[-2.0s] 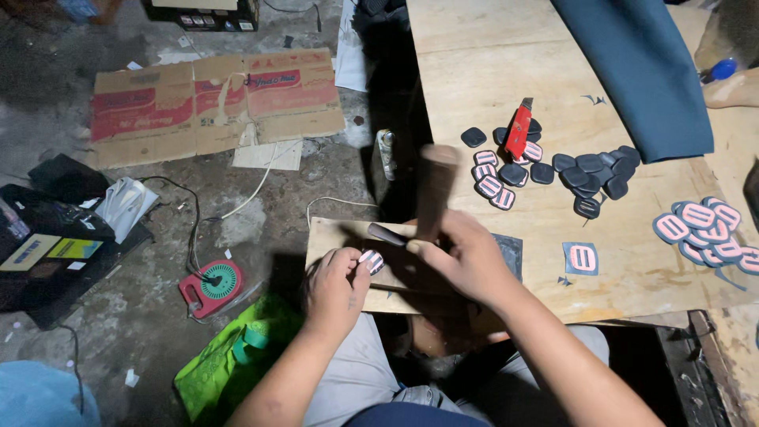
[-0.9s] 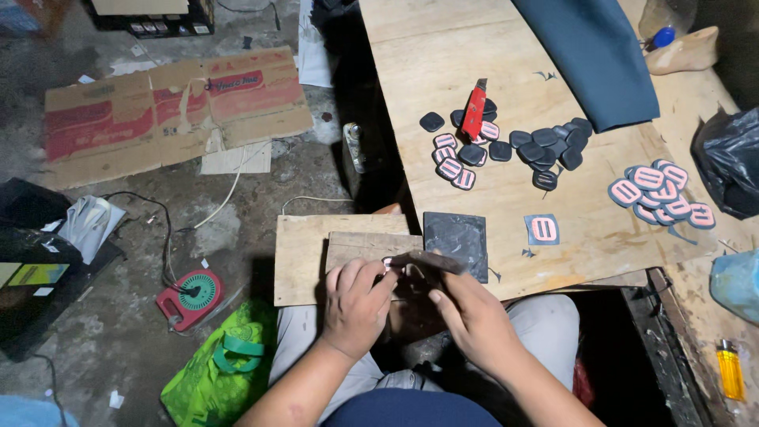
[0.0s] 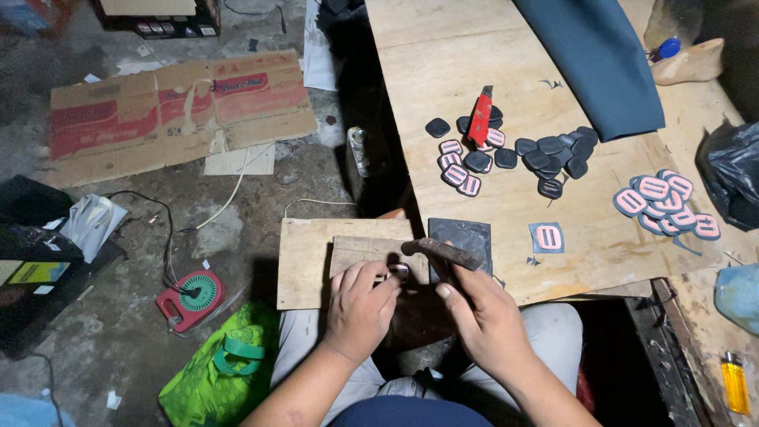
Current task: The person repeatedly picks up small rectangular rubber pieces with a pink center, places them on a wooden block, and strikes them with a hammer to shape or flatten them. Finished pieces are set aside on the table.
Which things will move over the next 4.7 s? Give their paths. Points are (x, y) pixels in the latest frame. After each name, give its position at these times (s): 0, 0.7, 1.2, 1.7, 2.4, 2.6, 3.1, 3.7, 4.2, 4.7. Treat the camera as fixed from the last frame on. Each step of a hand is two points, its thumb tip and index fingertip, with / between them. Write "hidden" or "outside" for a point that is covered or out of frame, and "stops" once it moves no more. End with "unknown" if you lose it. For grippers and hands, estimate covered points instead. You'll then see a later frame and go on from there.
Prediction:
wooden-handled hammer: (457, 282) (444, 285) (439, 291) (462, 290) (449, 292) (462, 296) (469, 296) (458, 304) (491, 268) (516, 277)
black rubber piece with pink center: (395, 273) (396, 273) (392, 275) (393, 274) (395, 275) (398, 273) (397, 275) (397, 270) (394, 270) (457, 252)
left hand: (394, 294)/(397, 283) (398, 292)/(396, 281) (400, 287)/(390, 265) (396, 288)/(390, 260) (395, 292)/(397, 264) (401, 292)/(395, 266) (402, 294)/(391, 266) (405, 290)/(384, 266) (385, 271)/(384, 278) (400, 276)/(396, 268)
right hand: (449, 292)/(449, 259) (434, 298)/(441, 271) (435, 307)/(436, 281) (445, 304)/(447, 275) (440, 304)/(441, 274) (445, 310)/(446, 280) (451, 306)/(455, 275) (442, 316)/(443, 286) (480, 283)/(492, 250) (468, 253)/(467, 244)

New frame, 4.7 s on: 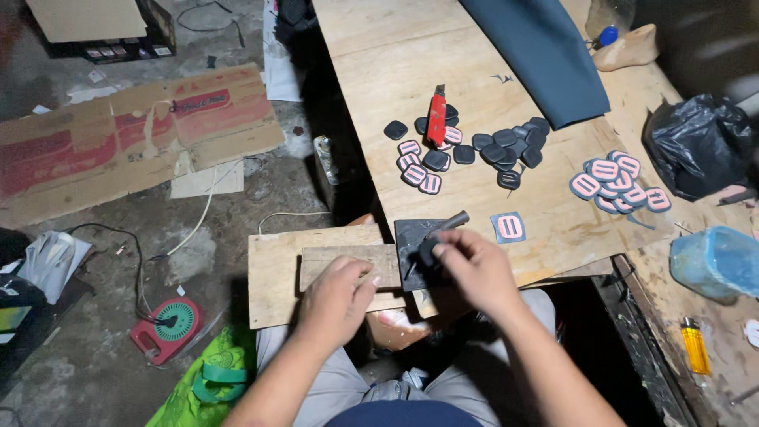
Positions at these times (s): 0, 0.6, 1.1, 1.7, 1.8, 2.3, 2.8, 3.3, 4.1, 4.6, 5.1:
wooden-handled hammer: (451, 255) (451, 255) (451, 255) (451, 255) (451, 255) (451, 255) (451, 255) (451, 255) (447, 241) (306, 188) (308, 198)
black rubber piece with pink center: (429, 250) (505, 162) stops
black rubber piece with pink center: (585, 185) (580, 186) (556, 205) (553, 210) (549, 214) (542, 228) (490, 261) (411, 321) (307, 264) stops
black rubber piece with pink center: hidden hidden (580, 195) (581, 196) (563, 197) stops
left hand: (374, 280)/(369, 274) (360, 265)/(359, 266) (358, 267)/(356, 266) (357, 267)/(356, 265) (358, 266)/(356, 265) (357, 268)/(355, 266) (388, 283)/(388, 271) (398, 322)/(408, 296) (309, 263)/(312, 254) (315, 255)/(314, 249) (312, 256)/(309, 250)
right hand: (439, 250)/(438, 241) (572, 192)/(583, 178) (544, 211)/(565, 205) (545, 216)/(563, 198) (540, 220)/(555, 200) (529, 238)/(560, 213) (482, 269)/(486, 261) (432, 295)/(431, 302) (439, 244)/(440, 224) (320, 230)/(339, 208) (329, 243)/(346, 221)

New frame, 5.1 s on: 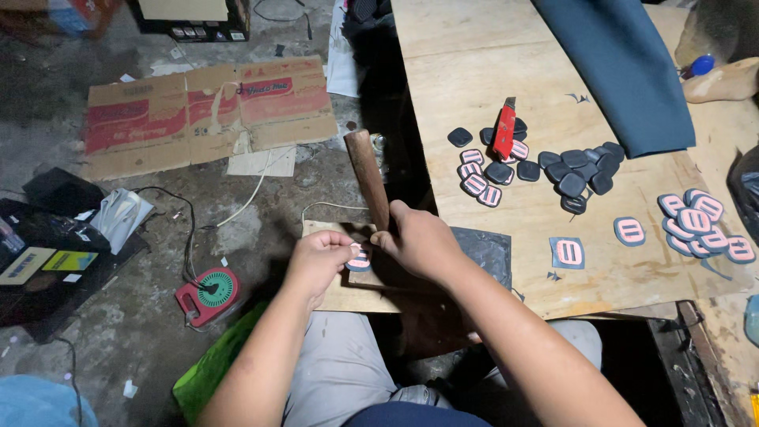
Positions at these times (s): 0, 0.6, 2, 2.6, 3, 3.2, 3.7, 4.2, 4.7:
wooden-handled hammer: (372, 192) (365, 201) (375, 205) (373, 196) (372, 197) (369, 204) (368, 210) (371, 203) (371, 202)
right hand: (377, 239)/(396, 220) (379, 245)/(394, 227) (382, 250)/(398, 230) (379, 244)/(394, 225) (380, 244)/(395, 225) (380, 251)/(396, 230) (384, 254)/(397, 232) (383, 250)/(397, 230) (378, 249)/(393, 231)

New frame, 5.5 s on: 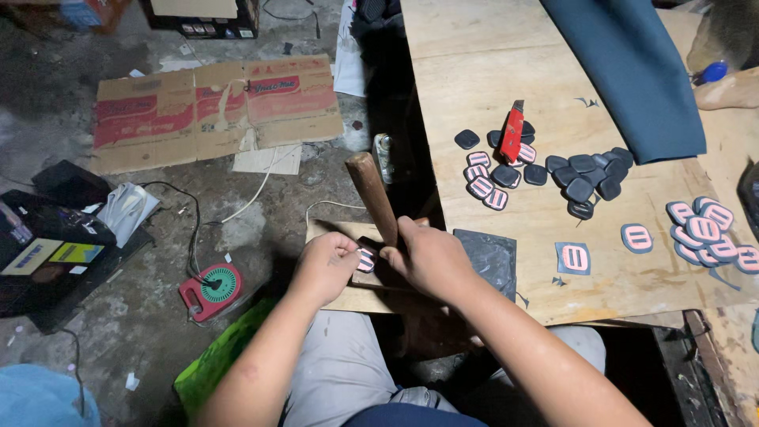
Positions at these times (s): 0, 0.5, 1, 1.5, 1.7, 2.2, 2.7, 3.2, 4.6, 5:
wooden-handled hammer: (377, 206) (369, 206) (366, 201) (374, 201) (374, 207) (379, 203) (378, 201) (382, 212) (368, 220) (366, 222)

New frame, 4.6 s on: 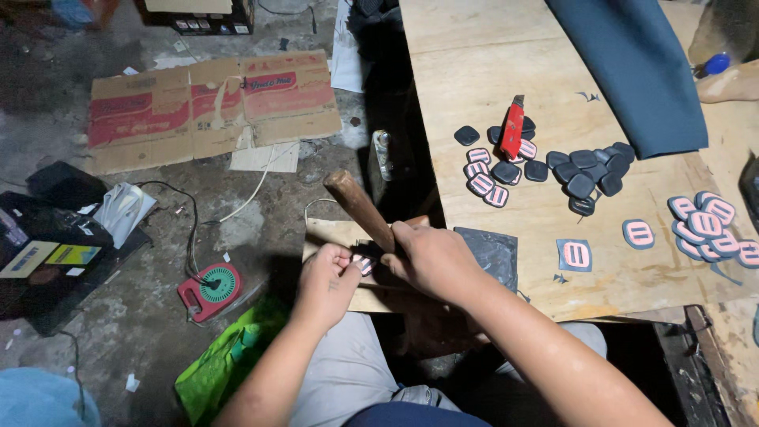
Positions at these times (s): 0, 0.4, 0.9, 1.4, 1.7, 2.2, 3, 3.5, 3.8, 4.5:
wooden-handled hammer: (368, 218) (366, 221) (497, 266) (515, 339) (472, 314) (440, 293) (452, 298) (457, 297) (452, 301) (482, 310)
black rubber piece with pink center: (362, 264) (365, 269) (373, 265) (409, 284) (411, 281) (409, 284) (411, 282) (413, 279) (415, 277) (415, 271)
left hand: (359, 264)/(354, 260) (361, 264)/(355, 260) (365, 268)/(364, 253) (412, 302)/(411, 283) (416, 300)/(416, 287) (408, 305)/(409, 298) (417, 292)/(409, 267) (416, 296)/(413, 257) (419, 293)/(413, 259) (414, 287)/(413, 271)
right hand: (387, 262)/(400, 241) (386, 265)/(395, 242) (464, 262)/(462, 232) (533, 362)/(527, 292) (465, 332)/(465, 295) (433, 308)/(432, 281) (450, 317)/(450, 287) (456, 314)/(456, 286) (448, 321)/(451, 296) (469, 318)/(469, 303)

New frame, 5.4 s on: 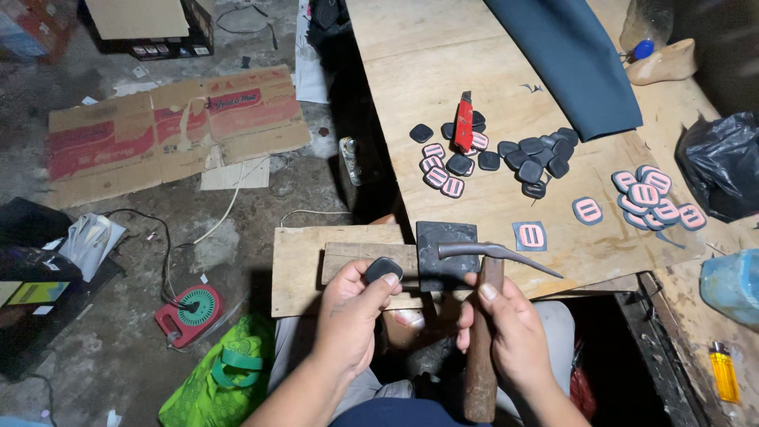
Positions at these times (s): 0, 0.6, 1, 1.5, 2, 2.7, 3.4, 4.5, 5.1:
wooden-handled hammer: (486, 314) (480, 320) (482, 317) (467, 264) (471, 274) (476, 285) (476, 285) (476, 285) (474, 273)
black rubber piece with pink center: (383, 273) (386, 279) (390, 280) (391, 283) (378, 294) (481, 217) (547, 182) stops
black rubber piece with pink center: (587, 211) (587, 211) (587, 211) (587, 211) (587, 211) (587, 211) (575, 218) (550, 258) (361, 272)
left hand: (392, 277)/(388, 267) (393, 281)/(391, 271) (391, 282)/(383, 263) (382, 283)/(384, 269) (373, 286)/(377, 277) (379, 273)/(377, 259) (373, 276)/(371, 257) (383, 278)/(380, 257) (356, 277)/(356, 264)
right hand: (490, 291)/(470, 280) (475, 300)/(455, 293) (473, 296)/(456, 283) (460, 283)/(474, 250) (463, 289)/(472, 294) (490, 223)/(492, 215) (561, 227)/(587, 221) (543, 257)/(555, 259) (475, 311)/(487, 282)

